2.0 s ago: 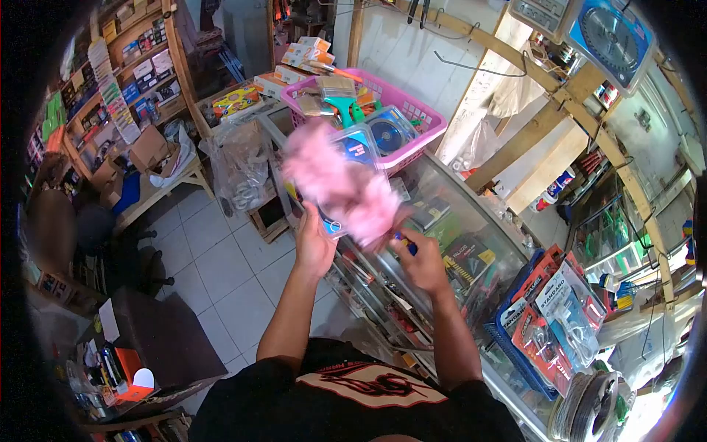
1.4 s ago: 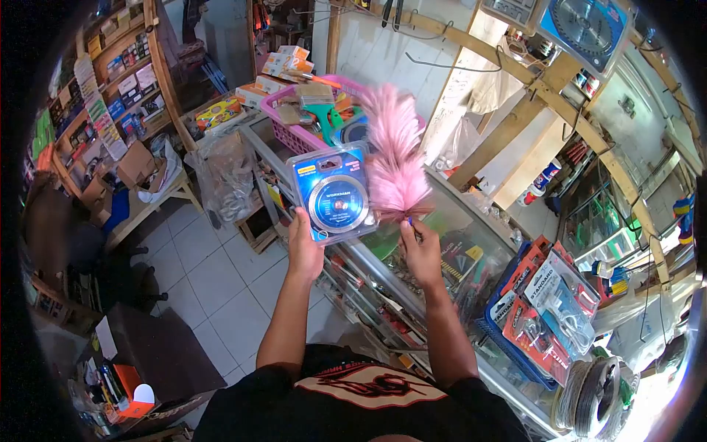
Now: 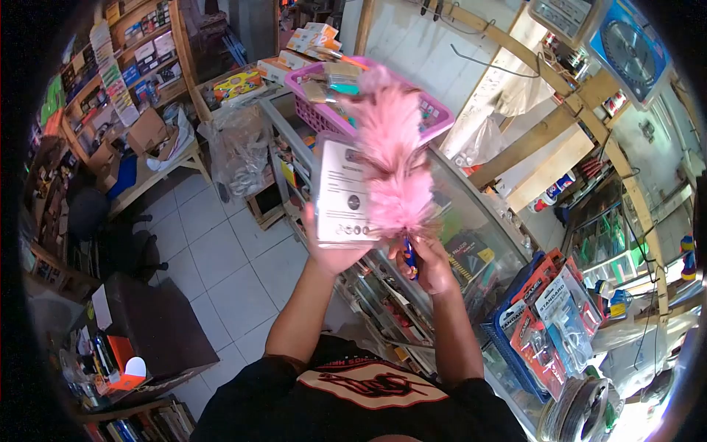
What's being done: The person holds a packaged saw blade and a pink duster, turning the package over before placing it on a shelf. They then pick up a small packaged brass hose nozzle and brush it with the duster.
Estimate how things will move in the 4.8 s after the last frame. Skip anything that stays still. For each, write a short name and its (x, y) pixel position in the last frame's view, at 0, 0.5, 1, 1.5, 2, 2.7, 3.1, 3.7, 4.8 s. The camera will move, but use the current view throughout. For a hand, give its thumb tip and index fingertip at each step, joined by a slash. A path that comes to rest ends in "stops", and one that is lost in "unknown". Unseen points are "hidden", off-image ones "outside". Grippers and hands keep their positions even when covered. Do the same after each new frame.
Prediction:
pink feather duster: (394, 166) (341, 193) (345, 198) (319, 235) (306, 241) (314, 239) (323, 225) (329, 203) (341, 194)
packaged dark blue saw blade: (349, 192) (329, 176) (280, 169) (237, 181) (225, 185) (266, 179) (308, 181) (329, 185) (298, 183)
left hand: (299, 203)/(364, 181) (285, 187)/(325, 164) (238, 198)/(279, 157) (203, 217)/(231, 170) (196, 224)/(218, 178) (225, 209)/(274, 164) (255, 199)/(291, 176) (280, 196)/(319, 182) (251, 199)/(292, 170)
right hand: (412, 237)/(397, 246) (386, 243)/(388, 241) (396, 248)/(400, 250) (383, 258)/(388, 256) (372, 265)/(375, 265) (378, 268)/(381, 265) (385, 255)/(388, 251) (388, 247)/(392, 245) (394, 242)/(397, 244)

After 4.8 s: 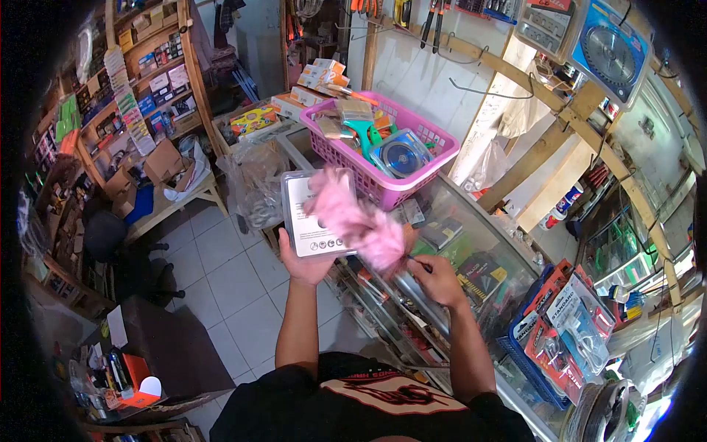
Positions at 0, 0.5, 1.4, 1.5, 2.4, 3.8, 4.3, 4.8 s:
pink feather duster: (359, 223) (341, 252) (407, 194) (377, 217) (361, 238) (464, 192) (446, 213) (465, 226)
packaged dark blue saw blade: (319, 213) (333, 210) (338, 212) (332, 213) (286, 203) (375, 230) (378, 237) (384, 231)
left hand: (276, 228)/(313, 202) (287, 233)/(324, 208) (291, 229)/(335, 197) (287, 229)/(325, 200) (243, 229)/(277, 191) (329, 244)/(368, 222) (333, 247)/(370, 229) (390, 274)/(387, 228)
right hand: (410, 264)/(413, 267) (399, 277)/(399, 272) (432, 252)/(436, 269) (429, 254)/(435, 269) (414, 269)/(422, 274) (449, 237)/(448, 238) (433, 251)/(447, 246) (405, 283)/(398, 243)

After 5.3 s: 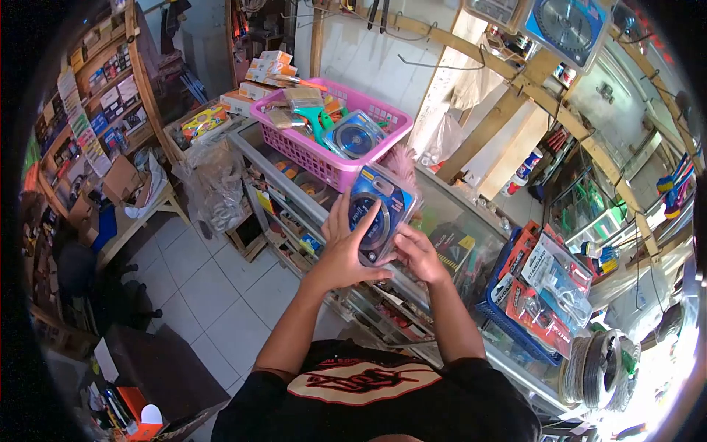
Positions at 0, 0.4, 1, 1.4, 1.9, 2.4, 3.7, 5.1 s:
packaged dark blue saw blade: (377, 214) (379, 200) (554, 22) outside (595, 7) (567, 18) (565, 25) (565, 25)
packaged bright blue saw blade: (355, 136) (355, 136) (355, 136) (355, 136) (355, 136) hidden (360, 134) (340, 98)
left hand: (392, 272)/(380, 203) (367, 238)/(362, 175) (521, 76)/outside unknown
right hand: (397, 236)/(380, 223) (414, 221)/(398, 213) (621, 73)/(607, 54) (628, 28)/(616, 21) unknown

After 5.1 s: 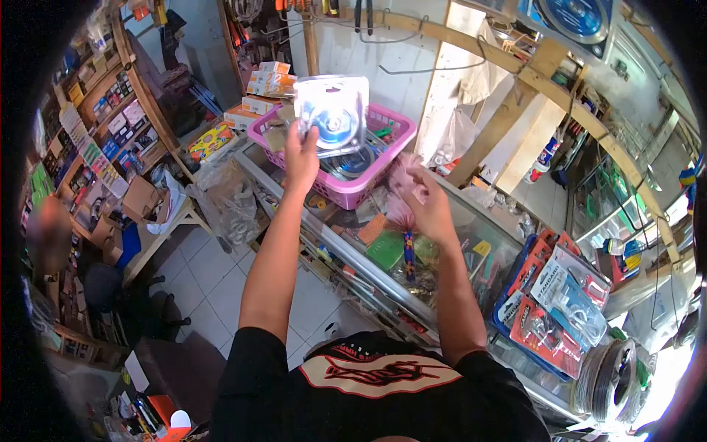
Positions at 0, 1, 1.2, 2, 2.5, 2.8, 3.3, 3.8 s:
pink feather duster: (402, 199) (427, 162) (328, 209) (310, 225) (298, 247) (325, 199) (313, 211) (318, 202)
packaged bright blue saw blade: (331, 115) (341, 234) (301, 246) (261, 241) (288, 227) (284, 237) (285, 243) (283, 237)
left hand: (316, 127)/(309, 119) (312, 245)/(325, 230) (278, 249)/(298, 228) (227, 260)/(262, 225) (256, 257)/(288, 228) (249, 256)/(291, 222) (252, 260)/(290, 230) (248, 260)/(283, 228)
right hand: (403, 192)/(412, 172) (436, 228)/(432, 213) (401, 262)/(391, 251) (365, 273)/(367, 266) (369, 268)/(371, 265) (375, 262)/(377, 257) (368, 270)/(367, 262) (364, 267)/(366, 261)

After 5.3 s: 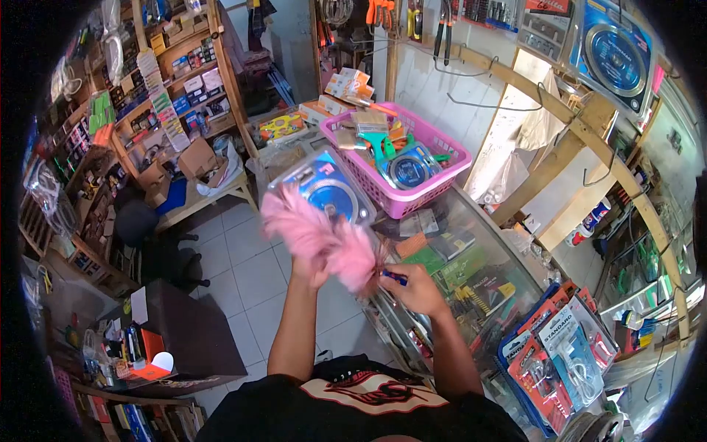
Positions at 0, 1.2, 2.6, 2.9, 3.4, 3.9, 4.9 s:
pink feather duster: (327, 242) (319, 242) (326, 220) (352, 197) (315, 224) (314, 235) (348, 210)
packaged bright blue saw blade: (325, 196) (323, 189) (295, 206) (302, 212) (305, 207) (310, 209) (309, 222)
left hand: (286, 228)/(322, 211) (275, 226)/(321, 197) (260, 223)/(297, 204) (277, 223)/(302, 210) (284, 223)/(298, 211) (295, 229)/(300, 211) (299, 231)/(307, 215)
right hand: (382, 280)/(384, 274) (376, 275)/(378, 271) (363, 271)/(369, 272) (367, 265)/(369, 264) (351, 273)/(357, 274) (357, 277)/(364, 273) (368, 281)/(372, 275)

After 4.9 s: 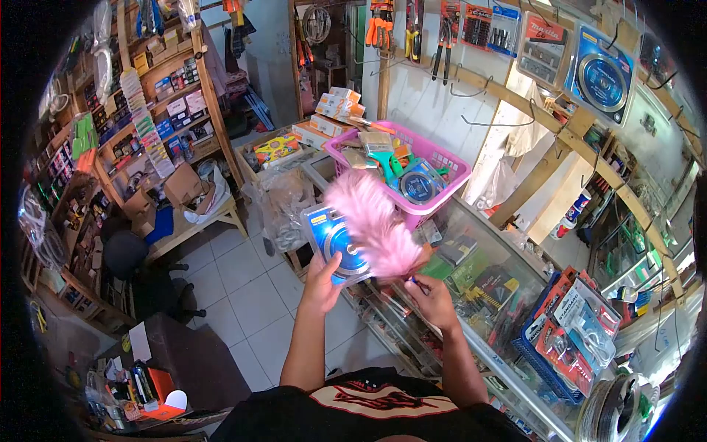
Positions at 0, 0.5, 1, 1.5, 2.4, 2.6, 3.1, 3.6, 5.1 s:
pink feather duster: (376, 228) (373, 228) (348, 266) (364, 241) (371, 232) (352, 251) (363, 231) (373, 229) (355, 251)
left hand: (338, 252)/(338, 235) (329, 249)/(338, 235) (327, 252)/(338, 239) (329, 251)/(337, 236) (331, 252)/(339, 238) (328, 252)/(338, 240) (324, 252)/(335, 239) (321, 253)/(332, 240) (331, 250)/(343, 240)

